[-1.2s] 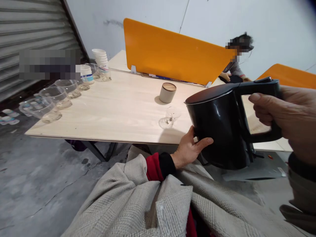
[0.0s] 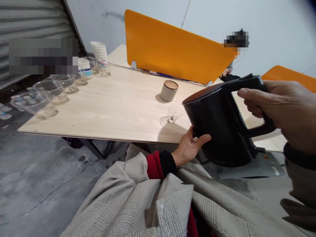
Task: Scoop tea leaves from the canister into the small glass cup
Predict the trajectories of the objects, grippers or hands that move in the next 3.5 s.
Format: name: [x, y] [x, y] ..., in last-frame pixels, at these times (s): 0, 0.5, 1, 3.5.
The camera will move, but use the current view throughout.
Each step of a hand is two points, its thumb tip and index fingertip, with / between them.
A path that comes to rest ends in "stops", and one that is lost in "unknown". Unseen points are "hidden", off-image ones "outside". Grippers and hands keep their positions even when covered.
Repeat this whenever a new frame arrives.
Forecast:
black electric kettle: [221, 124] [219, 124] [218, 124] [203, 84]
left hand: [213, 135]/[206, 126] [211, 133]/[204, 126] [209, 133]/[204, 127] [162, 118]/[156, 108]

